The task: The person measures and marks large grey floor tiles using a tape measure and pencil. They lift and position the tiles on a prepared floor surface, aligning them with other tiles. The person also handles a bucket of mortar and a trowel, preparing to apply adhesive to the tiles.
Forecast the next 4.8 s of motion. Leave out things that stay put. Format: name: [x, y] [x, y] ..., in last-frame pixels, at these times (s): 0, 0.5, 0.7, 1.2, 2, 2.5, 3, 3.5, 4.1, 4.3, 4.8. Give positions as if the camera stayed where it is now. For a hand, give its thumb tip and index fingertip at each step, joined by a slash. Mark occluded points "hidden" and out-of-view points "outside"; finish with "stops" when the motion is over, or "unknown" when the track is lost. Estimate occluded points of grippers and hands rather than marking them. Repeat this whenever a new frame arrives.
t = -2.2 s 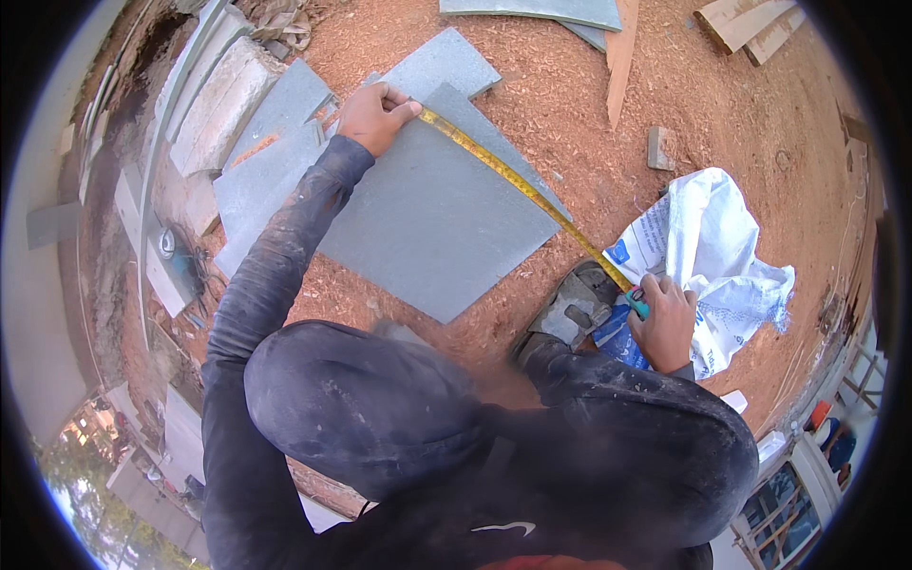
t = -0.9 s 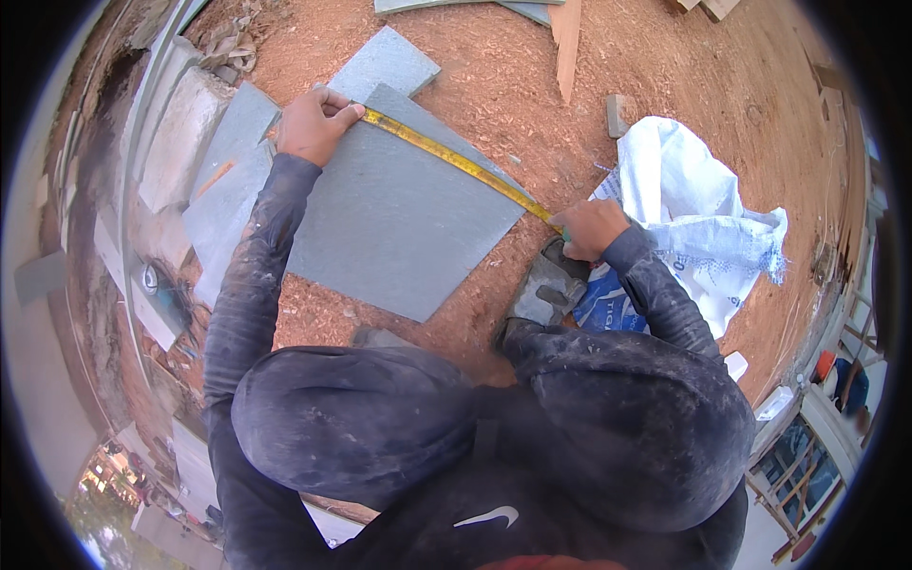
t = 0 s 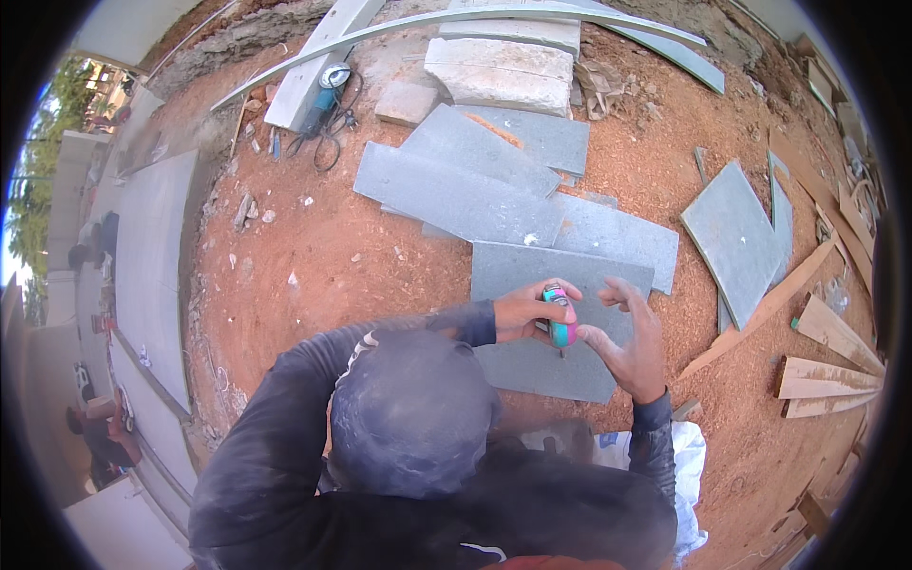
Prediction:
teal and pink tape measure: [557, 313] [290, 312] [242, 453] outside [105, 440] [71, 331] [110, 378] [90, 287] [99, 205] [100, 191] [108, 169]
square grey cut tile: [556, 316] [551, 342] [532, 363] [550, 423] [221, 131] [245, 81] [250, 75] [227, 42] [219, 30] [200, 47] [167, 56]
left hand: [570, 312]/[575, 296] [277, 283]/[307, 295] [226, 426]/[248, 443] outside [94, 413]/[105, 421] [67, 317]/[74, 326] [104, 362]/[113, 373] [88, 278]/[94, 284] [96, 204]/[101, 204] [97, 189]/[104, 189] [104, 173]/[110, 174]
right hand: [589, 325]/[618, 278] [591, 326]/[599, 303] [578, 363]/[582, 347] [621, 494]/[646, 454] [112, 163]/[171, 98] [172, 114]/[248, 55] [186, 82]/[237, 44] [235, 29]/[267, 13] [196, 41]/[211, 27] [184, 46]/[196, 34] [157, 52]/[162, 46]

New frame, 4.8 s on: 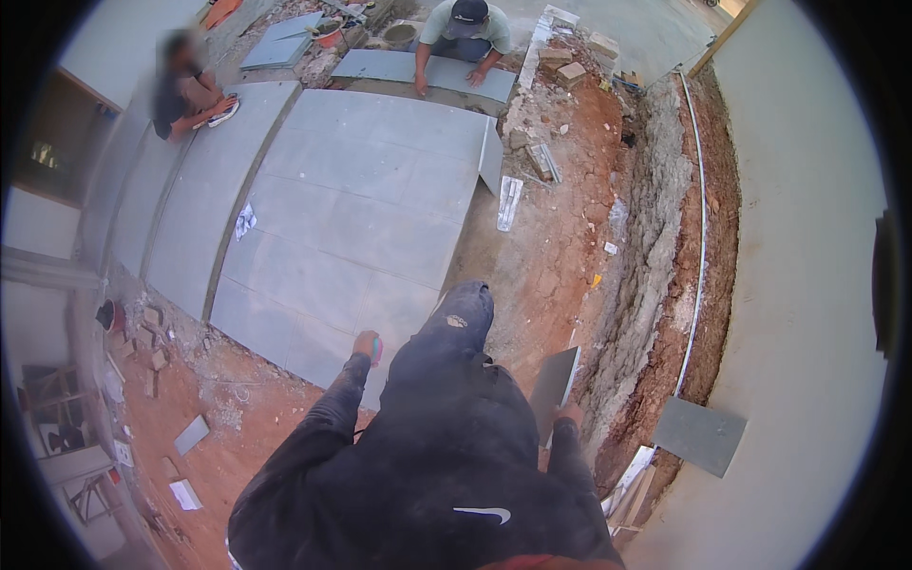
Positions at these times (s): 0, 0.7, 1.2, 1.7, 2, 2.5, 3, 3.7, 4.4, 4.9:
teal and pink tape measure: [376, 349] [481, 190] [534, 203] [582, 217] [586, 219] [586, 219] [582, 214] hidden hidden hidden
square grey cut tile: [556, 390] [574, 190] [531, 162] [508, 169] [505, 165] [495, 159] stops
left hand: [375, 333]/[377, 336] [480, 180]/[482, 182] [567, 216]/[560, 216] [584, 215]/[579, 216] [586, 217]/[582, 218] [587, 216]/[582, 217] [582, 210]/[571, 214] [517, 219]/[511, 231] [513, 241]/[511, 250] [518, 241]/[516, 251]
right hand: [554, 408]/[564, 408] [602, 193]/[605, 195] [538, 152]/[541, 154] [513, 152]/[514, 153] [507, 148]/[509, 149] [496, 139]/[492, 138] [587, 183]/[590, 186] [578, 147]/[576, 151] [602, 186]/[601, 189] [598, 182]/[597, 184]

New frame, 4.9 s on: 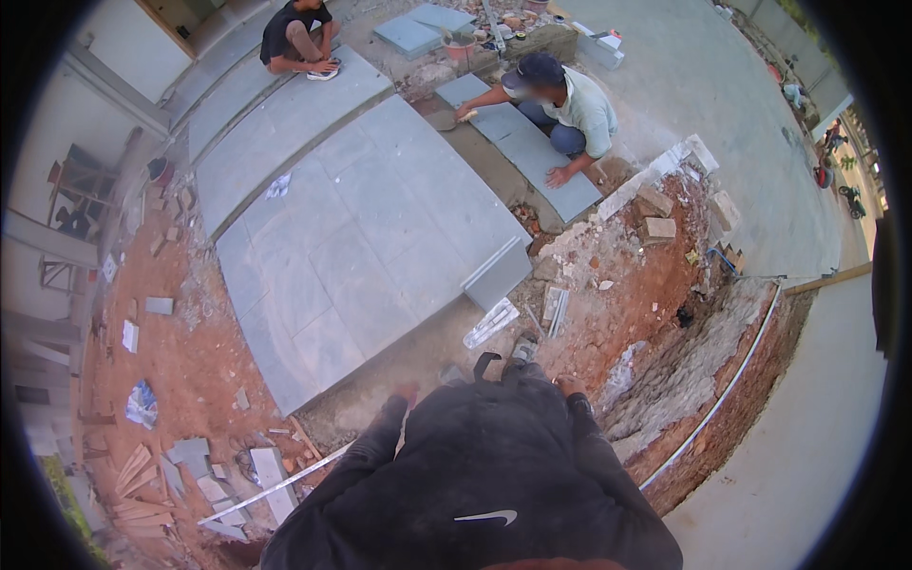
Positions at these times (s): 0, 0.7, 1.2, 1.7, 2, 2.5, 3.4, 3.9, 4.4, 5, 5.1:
left hand: [420, 386]/[415, 391] [421, 387]/[421, 387] [422, 391]/[423, 389] [431, 382]/[427, 387] [482, 348]/[477, 353] [570, 297]/[555, 301] [673, 177]/[665, 180] [667, 157]/[663, 166] [679, 113]/[668, 119] [640, 118]/[630, 123] [630, 95]/[623, 102]
right hand: [559, 380]/[558, 380] [556, 383]/[555, 381] [559, 385]/[557, 386] [580, 410]/[581, 413] [623, 372]/[618, 375] [662, 335]/[659, 335] [733, 245]/[729, 246] [723, 177]/[721, 180] [724, 172]/[721, 172] [704, 128]/[701, 132] [691, 122]/[689, 127]

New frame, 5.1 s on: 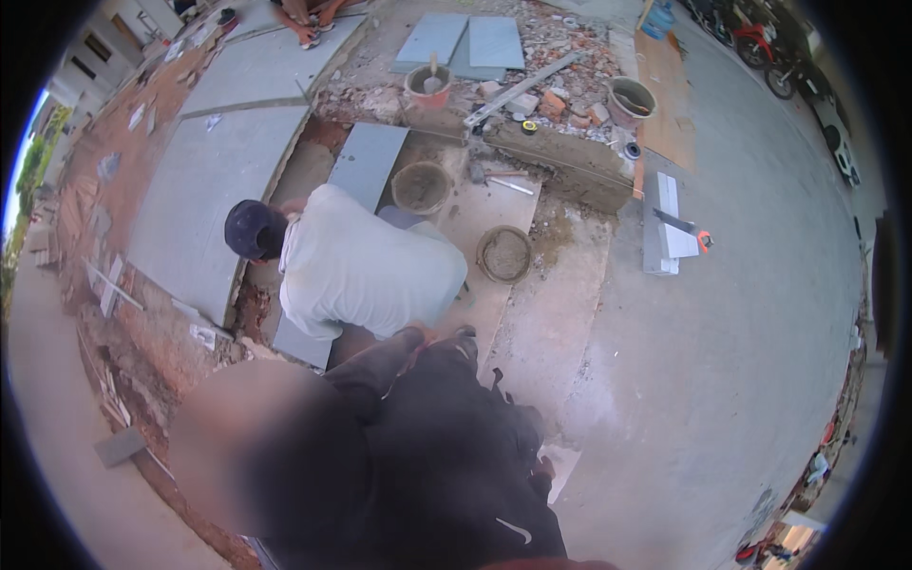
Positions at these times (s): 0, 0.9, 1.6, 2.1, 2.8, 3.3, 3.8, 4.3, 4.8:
teal and pink tape measure: hidden hidden [619, 121] [676, 59] [625, 43] [592, 61] [592, 61] hidden hidden
left hand: [441, 341]/[429, 335] [539, 295]/[529, 297] [608, 113]/[604, 125] [564, 119]/[565, 127] [536, 181]/[538, 189] [550, 71]/[549, 78] outside outside [529, 42]/[532, 50]
right hand: [542, 452]/[541, 450] [672, 275]/[667, 277] [611, 125]/[608, 124] [681, 53]/[676, 56] [624, 42]/[625, 44] [605, 78]/[609, 76] [629, 60]/[628, 65] [573, 2]/[573, 4] [511, 16]/[511, 18]

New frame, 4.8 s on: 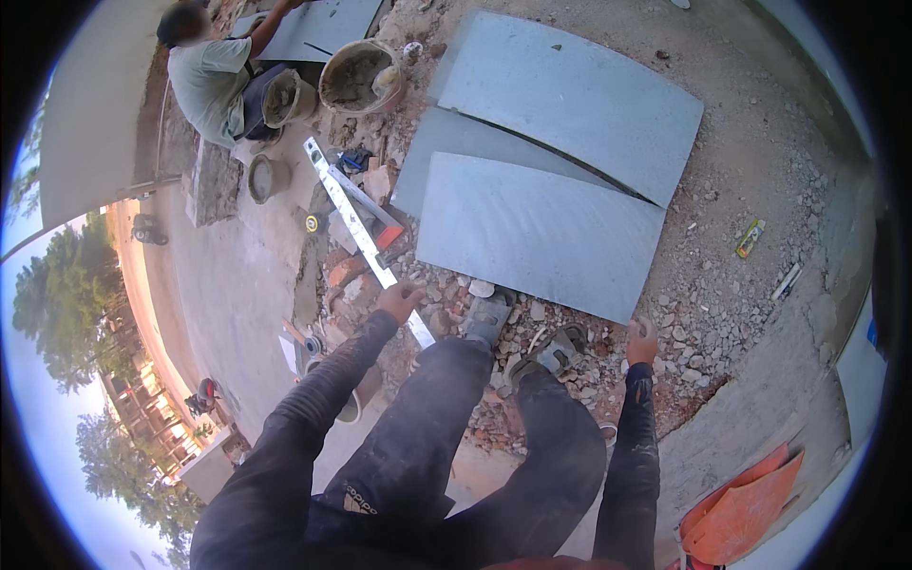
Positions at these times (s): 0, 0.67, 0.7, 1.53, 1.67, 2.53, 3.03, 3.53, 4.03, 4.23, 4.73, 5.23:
large light grey tile with curved streaks: [539, 232] [549, 244] [551, 249] [744, 448] [742, 452] [728, 447] [677, 398] stops
large darker grey tile: [463, 142] [463, 142] [463, 142] [463, 142] [463, 142] [463, 142] [463, 142] [463, 142] [524, 195] stops
left hand: [423, 294]/[414, 291] [421, 223]/[423, 233] [420, 224]/[424, 233] [688, 330]/[674, 326] [684, 347]/[668, 343] [651, 261]/[638, 256] [471, 214]/[468, 218] [411, 204]/[397, 200] [400, 186]/[392, 189] [398, 182]/[392, 187] [399, 188]/[391, 199] [392, 183]/[382, 191]
right hand: [634, 322]/[640, 321] [658, 291]/[647, 305] [660, 300]/[648, 311] [765, 539]/[749, 546] [763, 533]/[748, 543] [769, 507]/[763, 516] unknown

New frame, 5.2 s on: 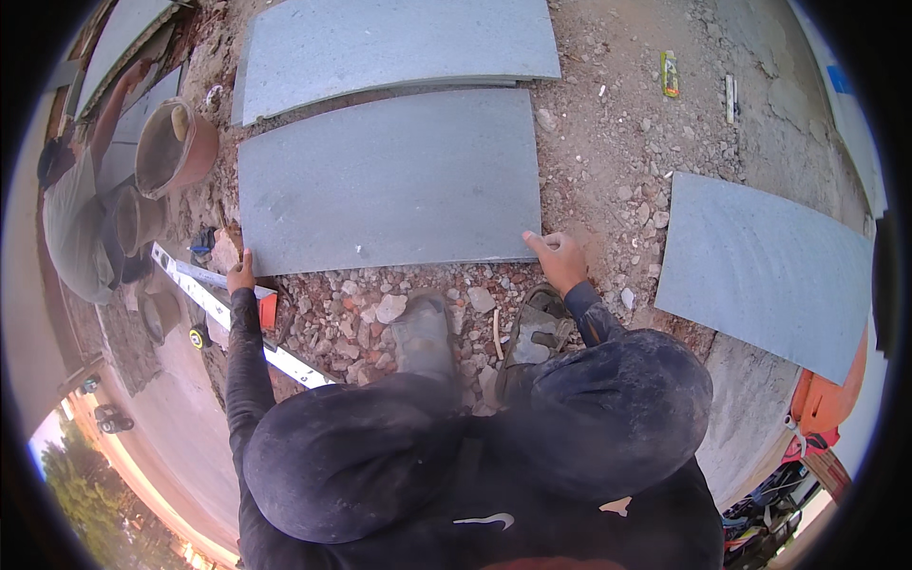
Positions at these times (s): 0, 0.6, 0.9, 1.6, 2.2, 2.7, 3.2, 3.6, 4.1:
large darker grey tile: [388, 178] [388, 171] [376, 136] [368, 87] [339, 75] [409, 64] [409, 68] [374, 69] [359, 61]
left hand: [249, 249]/[247, 266] [187, 226]/[189, 241] [166, 194]/[165, 210] [145, 156]/[151, 164] [140, 143]/[156, 149] [442, 273]/[401, 244] [450, 276]/[409, 252] [446, 280]/[433, 260] [434, 276]/[407, 242]
right hand: [529, 237]/[545, 249] [549, 197]/[563, 223] [568, 137]/[578, 159] [585, 48]/[594, 101] [414, 57]/[413, 21] [405, 39]/outside [405, 33]/outside [405, 27]/outside [406, 15]/outside

